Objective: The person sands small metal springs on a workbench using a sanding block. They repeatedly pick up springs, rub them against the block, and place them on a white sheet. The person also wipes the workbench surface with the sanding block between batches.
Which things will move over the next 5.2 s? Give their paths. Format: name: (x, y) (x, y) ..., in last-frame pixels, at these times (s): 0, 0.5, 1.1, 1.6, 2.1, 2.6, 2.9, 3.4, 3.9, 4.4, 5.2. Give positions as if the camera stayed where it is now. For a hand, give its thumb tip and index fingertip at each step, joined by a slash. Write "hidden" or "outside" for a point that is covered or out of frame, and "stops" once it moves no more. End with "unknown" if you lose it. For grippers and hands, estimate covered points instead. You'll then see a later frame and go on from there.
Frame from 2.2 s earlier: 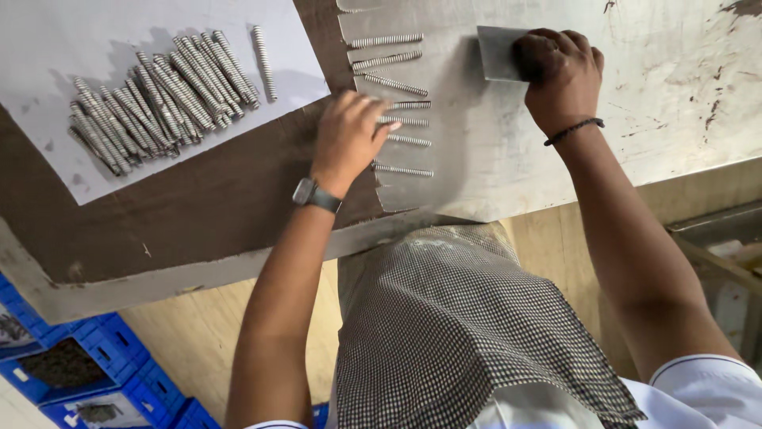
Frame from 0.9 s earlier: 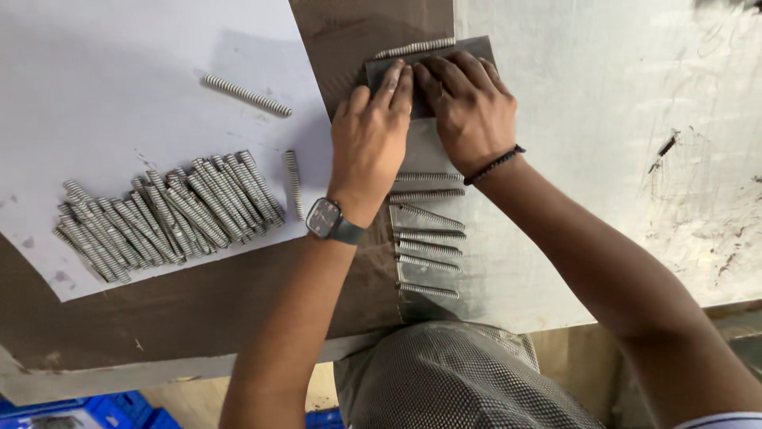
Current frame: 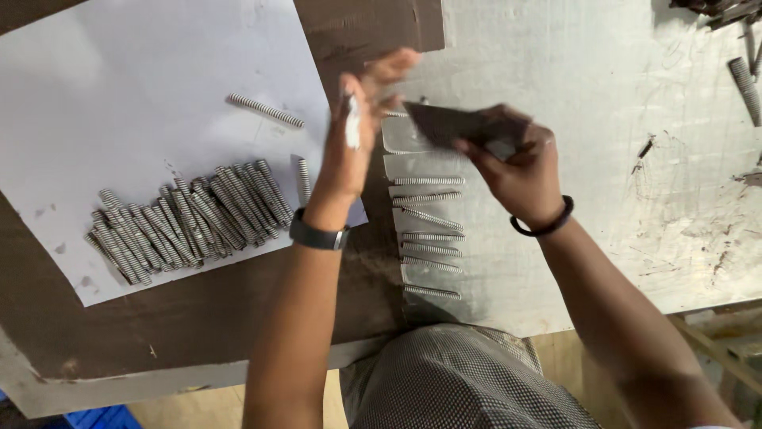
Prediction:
flat metal scraper: (458, 127) (488, 139) (597, 135) (650, 169) (640, 186) (566, 120) (478, 71) (424, 75) (423, 56) (484, 92) (423, 42)
striped spring-like roll: (399, 113) (436, 157) (416, 66) (416, 66) (481, 146) (444, 174) stops
striped spring-like roll: hidden hidden hidden hidden hidden hidden hidden (409, 49) (403, 24) (430, 29) (425, 53)
left hand: (350, 84)/(402, 62) (457, 99)/(465, 102) outside (538, 267)/(547, 212) (482, 159)/(476, 138) (440, 170)/(435, 153) (464, 126)/(459, 74) (398, 105)/(402, 73) (389, 83)/(396, 50) (412, 42)/(405, 22) (394, 66)/(399, 39)
right hand: (463, 139)/(460, 121) (484, 154)/(487, 133) (583, 144)/(597, 130) (632, 178)/(649, 160) (627, 195)/(643, 179) (577, 128)/(580, 120) (490, 79)/(474, 71) (432, 84)/(416, 63) (431, 63)/(413, 45) (495, 79)/(480, 66) (427, 47)/(412, 26)

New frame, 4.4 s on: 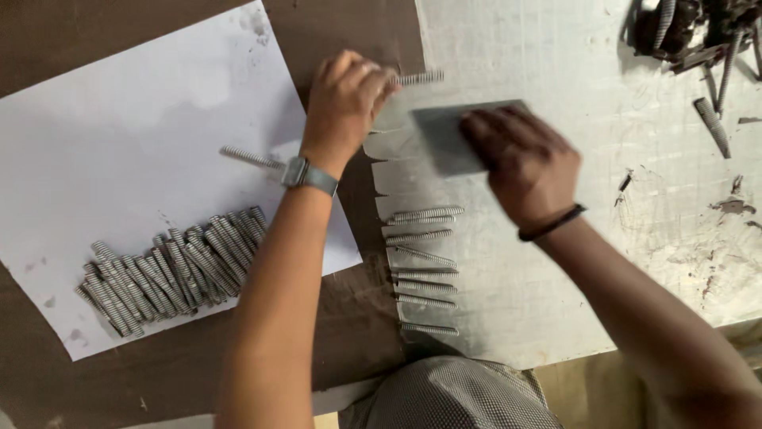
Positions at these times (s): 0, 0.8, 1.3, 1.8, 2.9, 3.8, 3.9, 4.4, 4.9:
flat metal scraper: (468, 137) (408, 88) (410, 79) (410, 66) (430, 31) (407, 33) (447, 44) (391, 5) outside
striped spring-like roll: (414, 79) (410, 103) (407, 119) stops
striped spring-like roll: hidden (386, 64) (391, 39) hidden (400, 88) stops
striped spring-like roll: hidden hidden hidden hidden hidden outside outside (391, 49) (391, 49)
left hand: (398, 88)/(390, 71) (381, 110)/(385, 86) (370, 51)/(373, 30) (395, 93)/(396, 61) (407, 73)/(401, 36) outside (380, 1)/outside (360, 28)/outside outside
right hand: (478, 125)/(463, 114) (412, 94)/(397, 74) (431, 76)/(407, 60) (419, 74)/(407, 57) (434, 36)/(420, 21) (433, 25)/(411, 10) (467, 37)/(449, 23) (396, 19)/outside outside

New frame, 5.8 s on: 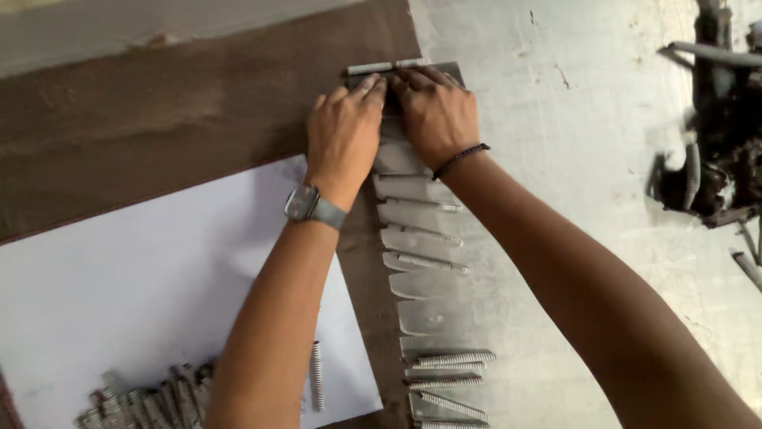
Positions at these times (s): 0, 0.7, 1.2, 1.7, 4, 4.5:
flat metal scraper: (405, 91) (455, 86) (399, 68) (400, 52) (427, 93) (449, 260)
striped spring-like roll: (386, 66) (410, 113) (410, 113) (410, 113) (410, 113) hidden
striped spring-like roll: hidden hidden (380, 44) (388, 13) (365, 364) outside
left hand: (373, 112)/(381, 86) (414, 110)/(416, 66) (364, 80)/(371, 60) (377, 3)/outside (351, 353)/(370, 343) outside
right hand: (408, 99)/(396, 79) (483, 78)/(467, 70) (397, 71)/(387, 53) (422, 47)/(403, 32) (410, 105)/(413, 42) (440, 263)/(433, 228)

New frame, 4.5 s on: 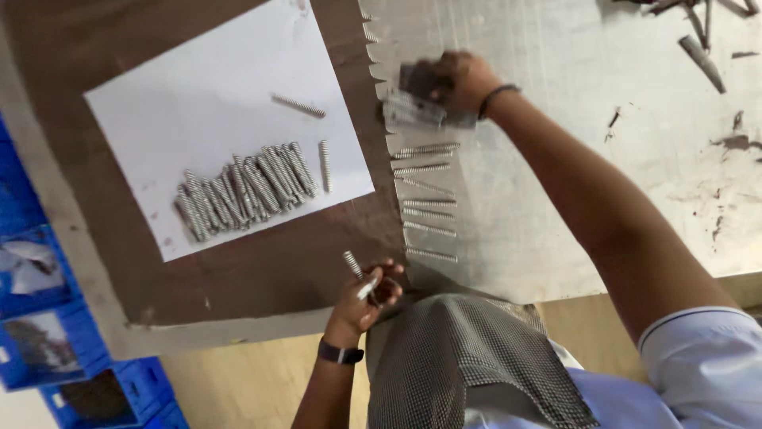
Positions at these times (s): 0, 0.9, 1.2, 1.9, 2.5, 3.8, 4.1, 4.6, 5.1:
flat metal scraper: (435, 93) (450, 237) (369, 238) (448, 218) (492, 258) (511, 276) (535, 284) (500, 294) (460, 309)
striped spring-like roll: (361, 276) (396, 251) hidden hidden hidden hidden hidden hidden hidden
bunch of striped rolls: (414, 112) (422, 233) (338, 222) (216, 95) (228, 89) stops
striped spring-like roll: (325, 166) (325, 166) (325, 166) (325, 166) (325, 166) (339, 160) (237, 91) hidden hidden
left hand: (378, 269)/(392, 263) (404, 230)/(409, 222) (352, 227)/(342, 212) (238, 74)/(236, 72) (306, 84)/(307, 56) (347, 148)/(351, 147) (265, 80)/(259, 62) (194, 84)/(188, 72) (430, 318)/(414, 273)
right hand: (426, 95)/(420, 63) (446, 225)/(431, 197) (378, 235)/(363, 220) (461, 229)/(469, 207) (501, 266)/(518, 249) (527, 285)/(544, 269) (556, 301)/(563, 284) (505, 290)/(511, 273) (440, 315)/(427, 291)

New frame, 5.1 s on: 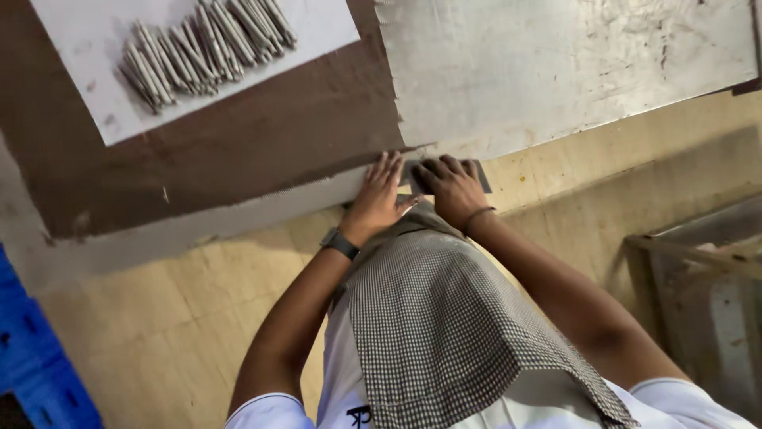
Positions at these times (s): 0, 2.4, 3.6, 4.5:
flat metal scraper: (450, 178) hidden (513, 105) (494, 141)
white paper sheet: (190, 48) (190, 48) outside (205, 31)
left hand: (420, 199)/(400, 156) (385, 72)/(372, 43) (123, 105)/(101, 114) (130, 117)/(126, 135)

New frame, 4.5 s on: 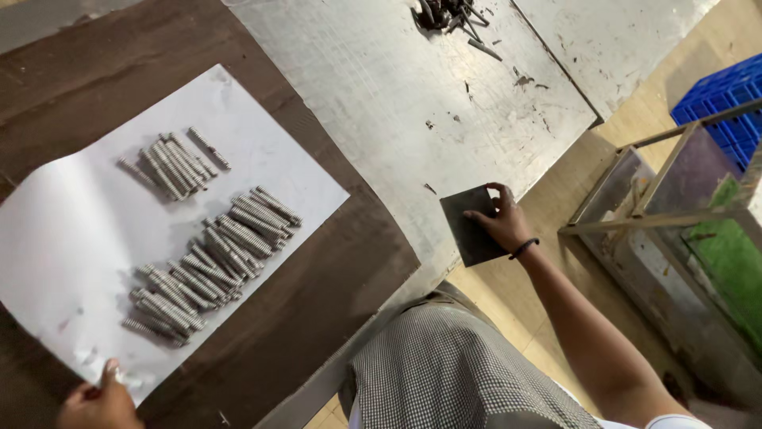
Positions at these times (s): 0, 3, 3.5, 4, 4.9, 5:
flat metal scraper: (475, 225) (486, 209) (485, 207) (472, 198) (457, 180) (456, 182)
white paper sheet: (167, 232) (101, 274) stops
right hand: (468, 214)/(489, 186) (479, 223)/(476, 200) (476, 229)/(474, 202) (465, 213)/(460, 189) (446, 190)/(446, 174) (448, 199)/(444, 178)

